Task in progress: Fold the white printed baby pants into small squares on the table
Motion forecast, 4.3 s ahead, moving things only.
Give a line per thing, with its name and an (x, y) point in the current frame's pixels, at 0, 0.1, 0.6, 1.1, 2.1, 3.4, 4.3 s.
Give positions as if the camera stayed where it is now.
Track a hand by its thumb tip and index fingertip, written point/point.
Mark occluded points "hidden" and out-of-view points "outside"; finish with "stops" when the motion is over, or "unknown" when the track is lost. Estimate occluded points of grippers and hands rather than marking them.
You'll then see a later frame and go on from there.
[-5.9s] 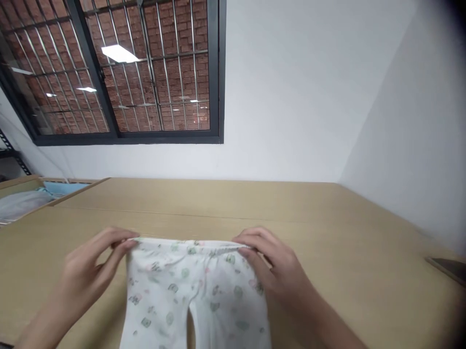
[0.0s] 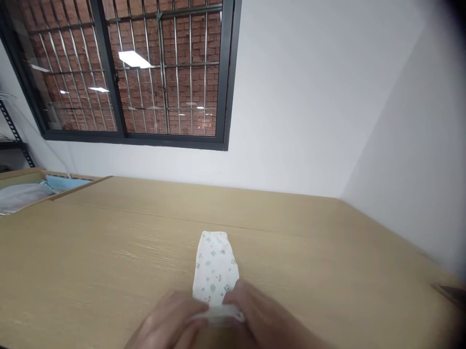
white printed baby pants: (216, 276) (216, 272) (219, 265) (217, 256) (214, 258) (223, 240) (216, 240)
left hand: (195, 319)/(205, 309) (200, 276)/(208, 271) (215, 240)/(214, 233) (221, 321)/(212, 299) (199, 294)/(209, 282) (213, 233)/(215, 226) (216, 253)/(205, 231)
right hand: (234, 311)/(227, 312) (232, 283)/(226, 274) (225, 231)/(221, 225) (196, 299)/(180, 283) (216, 259)/(215, 254) (228, 229)/(229, 224) (219, 238)/(222, 224)

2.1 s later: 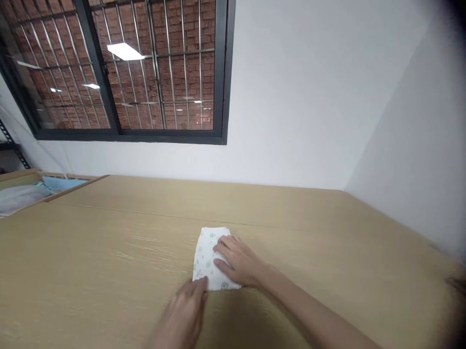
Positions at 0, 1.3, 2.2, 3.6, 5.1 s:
white printed baby pants: (214, 259) (224, 239) (216, 240) (225, 238) (221, 236)
left hand: (199, 298)/(209, 284) (213, 232)/(215, 224) (217, 253)/(205, 230) (219, 242)/(214, 231) (237, 266)/(230, 245)
right hand: (217, 261)/(215, 255) (229, 227)/(230, 222) (219, 238)/(223, 222) (233, 222)/(239, 215) (224, 229)/(219, 220)

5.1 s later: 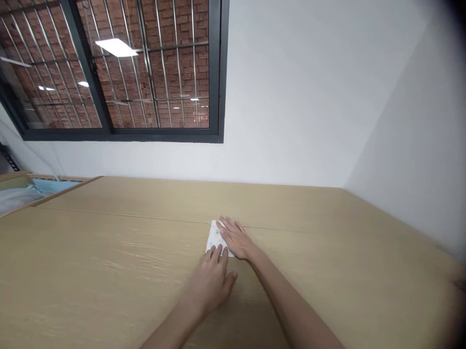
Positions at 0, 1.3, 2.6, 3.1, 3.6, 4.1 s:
white printed baby pants: (218, 239) (222, 237) hidden hidden outside (219, 280)
left hand: (235, 272)/(227, 249) (211, 245)/(210, 248) unknown
right hand: (221, 231)/(215, 222) (231, 234)/(227, 230) unknown

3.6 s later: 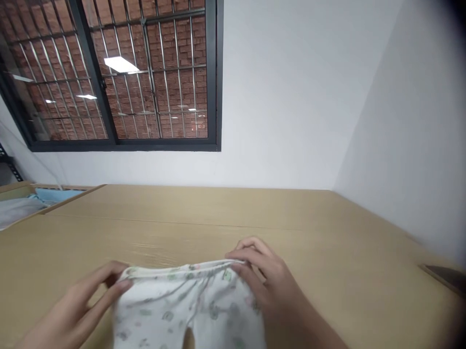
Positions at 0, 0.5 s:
white printed baby pants: (189, 308) (221, 274)
right hand: (235, 260)/(225, 265) (247, 230)/(242, 232)

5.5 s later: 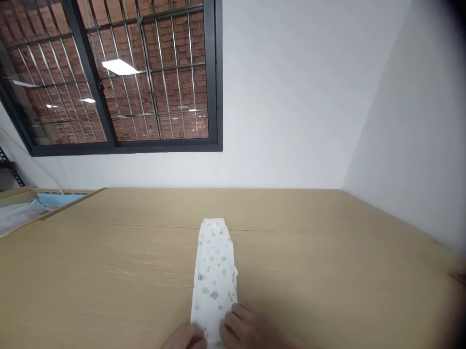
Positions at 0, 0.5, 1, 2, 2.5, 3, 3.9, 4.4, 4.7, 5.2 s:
white printed baby pants: (215, 279) (219, 287) (227, 301) (225, 273) (223, 282) (223, 280) (223, 254) (220, 251) (219, 252) (223, 253)

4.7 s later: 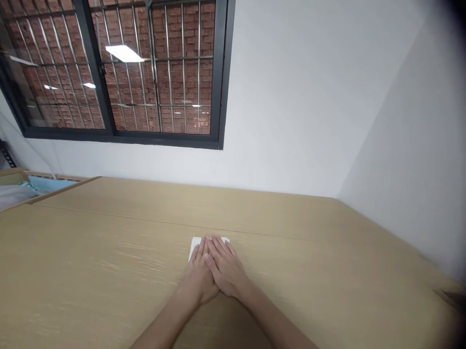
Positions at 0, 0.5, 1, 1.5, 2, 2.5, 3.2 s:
white printed baby pants: (209, 251) (213, 252) (211, 250) (212, 239) (207, 233) (207, 237) (209, 238)
left hand: (221, 272)/(217, 243) (217, 269)/(200, 240) (197, 261)/(202, 246) (199, 238)/(196, 232) (214, 262)/(214, 245) (217, 268)/(214, 248) (194, 242)/(193, 245)
right hand: (207, 255)/(206, 239) (221, 249)/(225, 231) (224, 263)/(217, 239) (225, 229)/(227, 223) (203, 234)/(195, 230) (204, 234)/(198, 226) (217, 223)/(219, 215)

